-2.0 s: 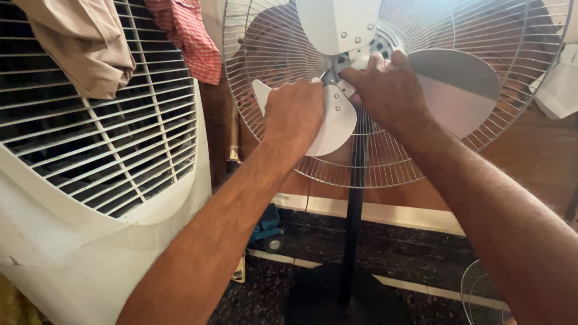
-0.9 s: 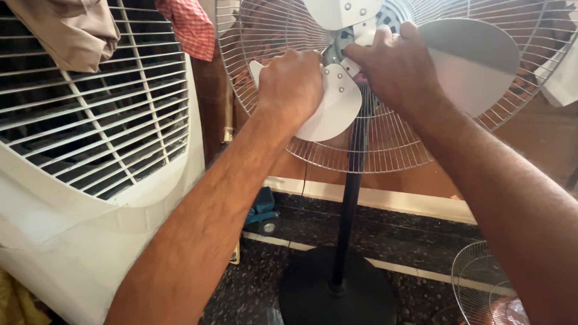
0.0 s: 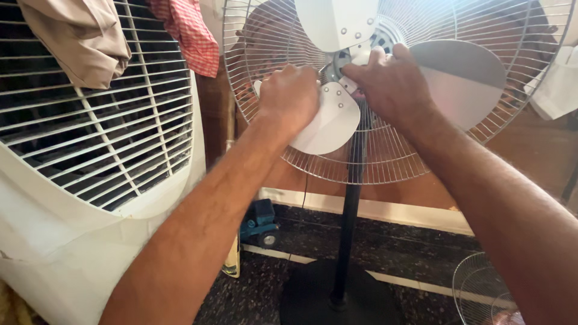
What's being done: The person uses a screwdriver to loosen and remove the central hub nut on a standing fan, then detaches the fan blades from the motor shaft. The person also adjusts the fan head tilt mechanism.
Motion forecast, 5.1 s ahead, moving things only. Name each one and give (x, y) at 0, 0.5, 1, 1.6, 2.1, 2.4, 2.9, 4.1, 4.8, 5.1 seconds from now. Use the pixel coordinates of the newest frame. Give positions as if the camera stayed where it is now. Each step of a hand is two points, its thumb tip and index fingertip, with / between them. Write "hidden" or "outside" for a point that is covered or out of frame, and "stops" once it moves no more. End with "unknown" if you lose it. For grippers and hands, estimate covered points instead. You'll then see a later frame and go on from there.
blue-handled screwdriver: (312, 77) (315, 78) (310, 78) (315, 77) (317, 93) (320, 101) (370, 107) (422, 123) (479, 91) (454, 84)
silver three-blade fan propeller: (359, 63) (358, 62) (358, 62) (361, 62) (369, 72) stops
left hand: (314, 86)/(311, 84) (313, 91)/(312, 94) (313, 88)/(309, 83) (317, 84)/(315, 77) (317, 101)/(311, 97) (314, 114)/(310, 116) (381, 109)/(373, 106) (380, 95)/(341, 68) (344, 74)/(359, 50) (356, 88)/(357, 57)
right hand: (354, 93)/(349, 72) (355, 92)/(351, 72) (354, 92)/(350, 73) (358, 93)/(352, 70) (377, 89)/(360, 52) (399, 91)/(392, 74) (360, 164)/(357, 102) (430, 149)/(434, 129) (486, 114)/(496, 89) (470, 107)/(474, 81)

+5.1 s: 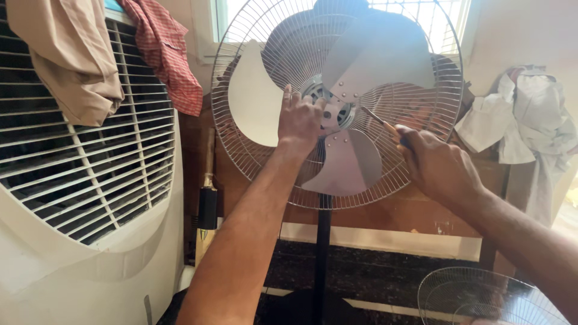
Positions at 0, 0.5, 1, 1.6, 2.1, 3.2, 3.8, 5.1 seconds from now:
blue-handled screwdriver: (390, 129) (387, 123) (404, 118) (381, 136) (351, 163) (343, 151) (342, 146) (343, 144)
silver three-blade fan propeller: (327, 115) (331, 118) (333, 113) (334, 117) (336, 118) (338, 115) (341, 113) (343, 111)
left hand: (320, 128)/(320, 104) (326, 136)/(324, 106) (334, 135)/(323, 102) (331, 137)/(322, 109) (338, 135)/(324, 106) (334, 137)/(329, 107) (337, 132)/(330, 105) (338, 131)/(333, 105)
right hand: (402, 146)/(403, 127) (403, 138)/(383, 119) (421, 143)/(408, 112) (405, 159)/(393, 132) (366, 183)/(357, 157) (352, 171)/(348, 149) (353, 169)/(346, 145) (350, 159)/(347, 142)

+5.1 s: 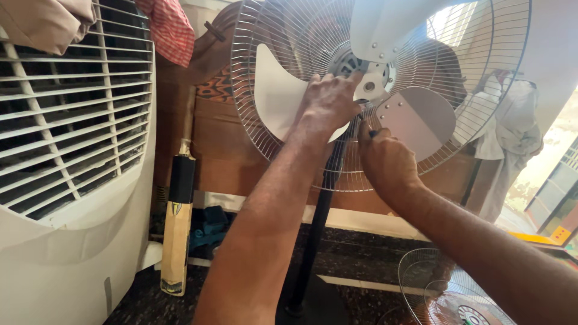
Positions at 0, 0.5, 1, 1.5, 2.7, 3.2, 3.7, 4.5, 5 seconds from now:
blue-handled screwdriver: (367, 125) (368, 123) (368, 123) (369, 125) (440, 104) (430, 106) (422, 107) (408, 102) (405, 101)
silver three-blade fan propeller: (369, 87) (367, 87) (368, 86) (367, 88) (361, 90) stops
left hand: (361, 109)/(358, 77) (363, 110)/(357, 76) (364, 109)/(358, 76) (364, 111)/(356, 79) (339, 98)/(363, 56) (362, 144)/(348, 133) (356, 88)/(353, 80) (357, 88)/(356, 80) (360, 87)/(362, 79)
right hand: (373, 143)/(370, 123) (380, 144)/(369, 119) (378, 144)/(370, 117) (380, 146)/(368, 117) (463, 132)/(444, 98) (442, 127)/(429, 99) (439, 125)/(420, 99) (420, 120)/(404, 95) (421, 122)/(404, 96)

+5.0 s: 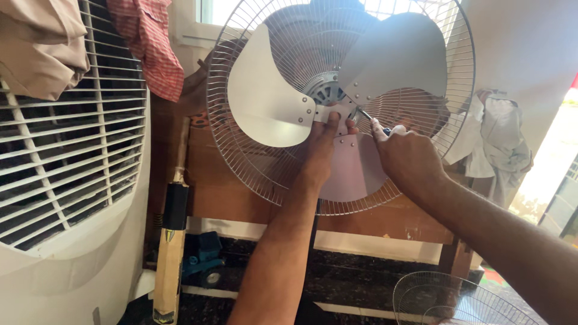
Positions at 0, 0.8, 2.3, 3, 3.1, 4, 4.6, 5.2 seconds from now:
right hand: (392, 143)/(374, 119) (388, 137)/(372, 118) (377, 127)/(377, 120) (389, 135)/(372, 113) (385, 134)/(370, 115) (385, 140)/(374, 117) (387, 140)/(370, 117) (379, 135)/(370, 118)

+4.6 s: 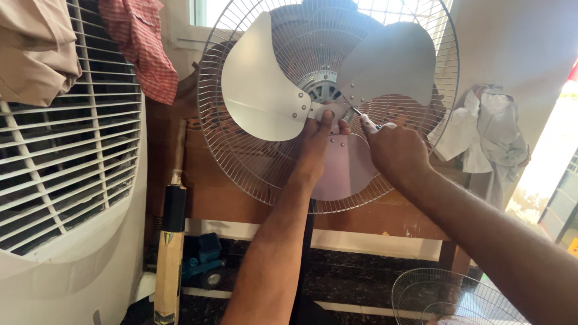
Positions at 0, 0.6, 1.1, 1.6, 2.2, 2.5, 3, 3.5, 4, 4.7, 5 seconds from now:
blue-handled screwdriver: (366, 120) (367, 120) (373, 127) (389, 127) (358, 89) (358, 86) (356, 83) (353, 81) (351, 81) (341, 98) (343, 97)
left hand: (329, 111)/(333, 104) (329, 112)/(333, 106) (329, 112)/(331, 107) (332, 112)/(335, 108) stops
right hand: (381, 137)/(364, 115) (372, 132)/(364, 116) (383, 144)/(371, 121) (397, 150)/(388, 124) (381, 103)/(353, 87) (367, 94)/(365, 88) (368, 92)/(364, 88) (367, 91)/(362, 85) (361, 94)/(360, 88) (352, 112)/(350, 100) (354, 112)/(345, 91)

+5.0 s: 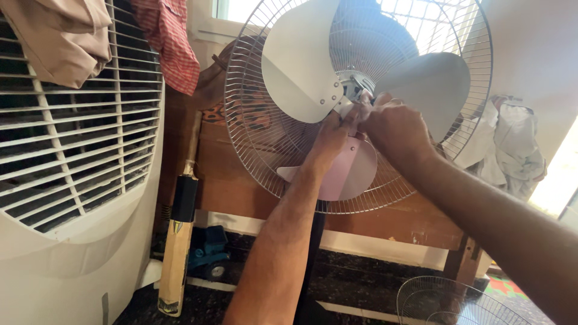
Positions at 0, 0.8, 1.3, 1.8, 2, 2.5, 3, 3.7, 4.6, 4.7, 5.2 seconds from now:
blue-handled screwdriver: (366, 100) (373, 88) (373, 89) (373, 88) (373, 87) (373, 84) (374, 86) (371, 86) (372, 93) (373, 92) (386, 97)
left hand: (354, 110)/(359, 113) (355, 111)/(361, 112) (353, 111)/(360, 113) (354, 112)/(361, 113) (354, 111)/(360, 114) (353, 111)/(359, 115) (354, 111)/(359, 115) (353, 112)/(360, 112) (353, 114)/(357, 117) (352, 115)/(357, 115) (342, 136)/(323, 129)
right hand: (377, 115)/(369, 94) (383, 93)/(376, 86) (387, 97)/(373, 85) (387, 95)/(370, 79) (388, 97)/(375, 89) (381, 90)/(376, 80) (387, 95)/(372, 81) (383, 93)/(373, 85) (382, 103)/(372, 89) (384, 103)/(372, 87) (393, 122)/(398, 99)

